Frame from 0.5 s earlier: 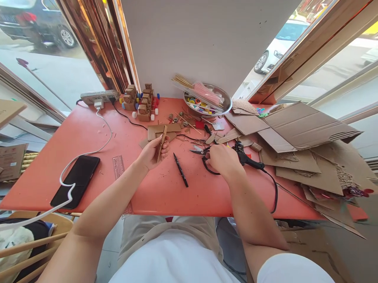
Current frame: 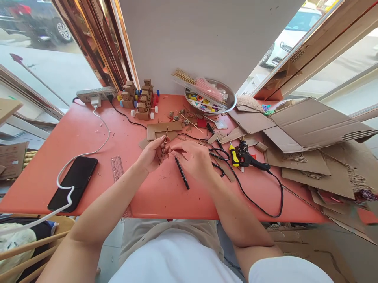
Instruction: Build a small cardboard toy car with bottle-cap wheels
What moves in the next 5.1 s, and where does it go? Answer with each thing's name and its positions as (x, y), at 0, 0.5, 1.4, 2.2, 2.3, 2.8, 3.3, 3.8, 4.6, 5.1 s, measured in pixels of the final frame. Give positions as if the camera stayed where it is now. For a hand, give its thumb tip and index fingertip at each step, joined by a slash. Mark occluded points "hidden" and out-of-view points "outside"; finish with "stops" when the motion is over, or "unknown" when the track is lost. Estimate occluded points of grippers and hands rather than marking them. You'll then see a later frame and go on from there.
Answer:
small cardboard strip: (164, 145) (168, 149) (170, 148) (177, 152) (175, 153) (176, 154) (179, 156) (180, 158) (175, 146) (184, 150)
black pen: (182, 173) (182, 173) (200, 155) (186, 160) stops
left hand: (169, 135)/(165, 140) (175, 136)/(169, 144) (174, 143)/(165, 141) (177, 150)/(173, 148) (176, 149)/(172, 149) (176, 150)/(170, 150) (183, 150)/(177, 149) (182, 144)/(182, 155) (187, 147)/(173, 149) (188, 151)/(181, 148)
right hand: (170, 150)/(164, 152) (175, 152)/(171, 156) (191, 147)/(192, 146) (177, 149)/(179, 147) (177, 149)/(179, 148) (176, 149)/(178, 147) (177, 148)/(174, 149) (178, 148)/(169, 149) (173, 147)/(171, 138) (182, 139)/(183, 146)

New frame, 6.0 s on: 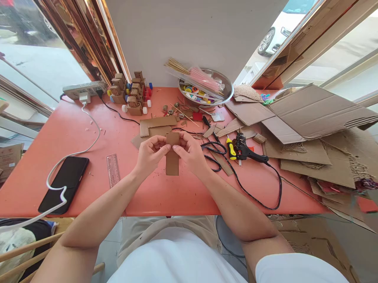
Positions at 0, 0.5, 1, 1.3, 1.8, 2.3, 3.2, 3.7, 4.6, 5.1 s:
small cardboard strip: (172, 154) (172, 157) (172, 159) (175, 156) (170, 145) (171, 162) (171, 156) (173, 153) (166, 136) (172, 141)
left hand: (174, 146)/(169, 145) (169, 147)/(166, 147) (174, 147)/(169, 145) (175, 144)/(175, 153) (182, 149)/(169, 148) (184, 154)/(160, 162) (178, 143)/(174, 161) (183, 150)/(172, 161) (174, 141)/(166, 143) (178, 146)/(174, 143)
right hand: (170, 148)/(171, 141) (173, 148)/(173, 143) (169, 145)/(175, 148) (175, 145)/(172, 148) (168, 141)/(171, 145) (166, 145)/(182, 157) (171, 139)/(184, 152) (169, 141)/(182, 152) (163, 146)/(167, 155) (168, 146)/(168, 144)

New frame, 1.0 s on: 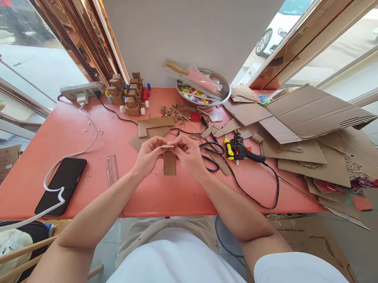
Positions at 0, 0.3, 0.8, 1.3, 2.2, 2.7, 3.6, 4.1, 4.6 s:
small cardboard strip: (169, 160) (173, 157) (168, 146) (168, 163) (169, 157) (171, 153) (164, 136) (170, 142) (170, 144)
left hand: (172, 148)/(167, 146) (173, 145)/(173, 154) (180, 149)/(167, 148) (181, 155)/(158, 162) (175, 144)/(171, 162) (181, 151)/(170, 162) (172, 142)/(164, 144) (175, 146)/(172, 144) (175, 148)/(167, 140)
right hand: (167, 145)/(172, 148) (173, 146)/(170, 149) (166, 142)/(168, 145) (163, 146)/(179, 157) (169, 140)/(182, 152) (166, 142)/(180, 153) (161, 146)/(165, 156) (166, 147)/(166, 144) (164, 144)/(169, 145)

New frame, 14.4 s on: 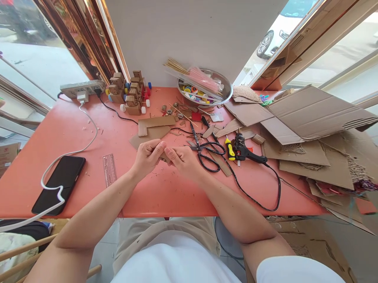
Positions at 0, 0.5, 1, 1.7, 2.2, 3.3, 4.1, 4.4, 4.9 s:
small cardboard strip: (165, 156) (171, 147) (167, 143) (170, 142) (169, 143) (171, 146) (169, 148) stops
left hand: (171, 140)/(157, 157) (173, 141)/(162, 159) (168, 141)/(158, 154) (175, 145)/(166, 147) (173, 152)/(166, 136) (172, 149)/(168, 141) (164, 152)/(166, 147) stops
right hand: (163, 145)/(170, 163) (164, 148)/(171, 161) (162, 150)/(160, 137) (165, 148)/(163, 138) (160, 149)/(160, 136) (166, 154)/(164, 147) (173, 152)/(170, 147) (173, 152)/(170, 147) (173, 152)/(168, 144)

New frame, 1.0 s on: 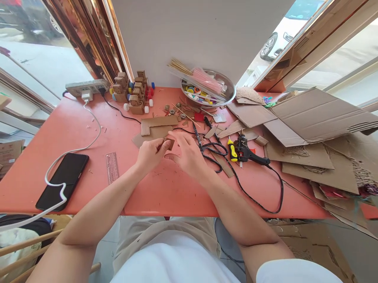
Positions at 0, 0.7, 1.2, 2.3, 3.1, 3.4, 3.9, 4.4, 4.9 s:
left hand: (170, 141)/(160, 154) (177, 144)/(167, 147) (175, 151)/(168, 136) (173, 149)/(170, 141) (166, 152)/(167, 146) (165, 152)/(166, 146) (164, 152)/(166, 146) (164, 153)/(165, 147) (164, 147)/(165, 140)
right hand: (163, 149)/(162, 137) (167, 147)/(165, 138) (162, 148)/(162, 136) (168, 154)/(166, 147) (175, 152)/(172, 147) (174, 151)/(172, 147) (174, 152)/(169, 144) (175, 151)/(170, 147) (173, 150)/(172, 143)

